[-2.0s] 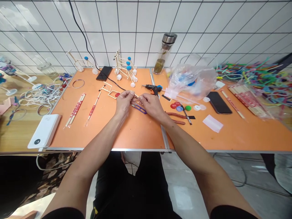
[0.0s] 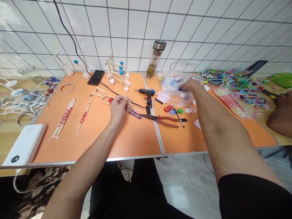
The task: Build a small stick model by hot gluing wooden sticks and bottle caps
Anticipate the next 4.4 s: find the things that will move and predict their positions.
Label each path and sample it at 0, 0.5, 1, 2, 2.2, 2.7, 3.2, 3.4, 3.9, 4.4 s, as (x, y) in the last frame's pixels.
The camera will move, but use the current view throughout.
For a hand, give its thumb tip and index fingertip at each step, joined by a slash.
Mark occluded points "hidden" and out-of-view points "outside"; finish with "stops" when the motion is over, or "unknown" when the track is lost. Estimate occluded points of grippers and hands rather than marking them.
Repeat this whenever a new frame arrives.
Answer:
blue bottle cap: hidden hidden (189, 92) (134, 100) (134, 98) (138, 100) (138, 100) (138, 100) (140, 101) (137, 107)
blue bottle cap: hidden hidden hidden (140, 96) (141, 101) (140, 102) (140, 102) (140, 102) (141, 103) (138, 109)
short wooden stick: (129, 103) (134, 106) (138, 111) (132, 105) (132, 104) (136, 106) (136, 106) (136, 106) (137, 107) (124, 100)
left hand: (130, 95)/(128, 101) (137, 99)/(135, 104) (139, 107)/(140, 105) (136, 99)/(135, 97) (136, 99)/(133, 95) (140, 102)/(137, 97) (139, 102)/(137, 98) (140, 103)/(137, 98) (142, 104)/(138, 99) (131, 96)/(126, 90)

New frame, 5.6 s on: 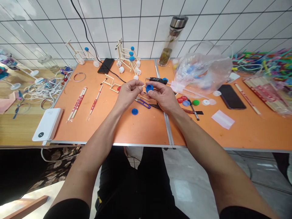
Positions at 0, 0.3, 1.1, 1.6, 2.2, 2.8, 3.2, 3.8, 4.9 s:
blue bottle cap: (150, 89) (148, 90) (148, 90) (150, 89) (152, 87) (145, 109) (153, 90) (147, 94) (129, 82)
short wooden stick: (142, 87) (144, 91) (144, 91) (141, 87) (136, 91) (132, 94) hidden hidden (128, 106)
left hand: (147, 86)/(144, 87) (145, 92)/(145, 92) (143, 92)/(144, 93) (139, 88)/(141, 88) (131, 102)/(134, 102) (135, 89)/(134, 90) unknown
right hand: (147, 93)/(146, 84) (146, 95)/(143, 84) (145, 96)/(144, 86) (148, 92)/(146, 83) (151, 88)/(150, 82) (145, 116)/(139, 111) (149, 94)/(151, 86) (141, 98)/(143, 91) (146, 104)/(142, 104)

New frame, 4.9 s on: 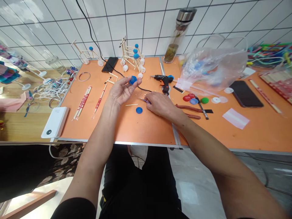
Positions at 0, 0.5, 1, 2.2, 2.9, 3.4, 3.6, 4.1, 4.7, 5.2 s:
blue bottle cap: (133, 80) (132, 81) (144, 89) (140, 84) (145, 84) (147, 85) (148, 85) (147, 85) stops
purple thread snips: (147, 99) (156, 90) (156, 83) (152, 88) (152, 88) (153, 88) stops
left hand: (130, 78)/(132, 74) (131, 78)/(134, 73) (143, 88)/(145, 85) (138, 83)/(140, 83) (142, 83)/(144, 84) (144, 84)/(146, 84) (144, 84)/(146, 84) (143, 84)/(146, 83) (142, 83)/(145, 81) (144, 83)/(146, 80)
right hand: (150, 103)/(147, 102) (153, 94)/(152, 91) (154, 86)/(150, 85) (152, 91)/(152, 83) (155, 92)/(151, 85) (156, 93)/(153, 85) (157, 93)/(153, 86) (157, 91)/(154, 87) (158, 91)/(154, 84) (158, 93)/(154, 84)

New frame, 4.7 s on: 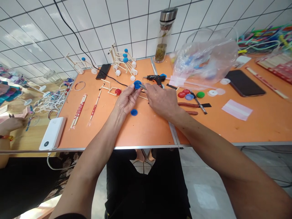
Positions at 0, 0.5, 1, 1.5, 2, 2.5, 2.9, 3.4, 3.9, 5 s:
purple thread snips: (143, 87) (144, 87) (144, 88) (143, 88) (143, 88) (143, 88) (144, 88) (145, 90) (144, 91) (145, 94)
left hand: (134, 85)/(136, 83) (136, 85)/(137, 82) (135, 85)/(137, 83) (133, 86)/(136, 79) (135, 85)/(136, 83) (135, 85)/(136, 84) (137, 83)/(137, 84) (140, 85)/(139, 85) (141, 84)/(140, 85) (142, 84)/(142, 85)
right hand: (150, 91)/(146, 85) (150, 93)/(146, 85) (151, 91)/(146, 86) (151, 91)/(145, 85) (151, 92)/(146, 86) (151, 92)/(146, 86) (151, 92)/(145, 86) (146, 91)/(144, 93) (142, 90)/(143, 96) (142, 91)/(142, 95)

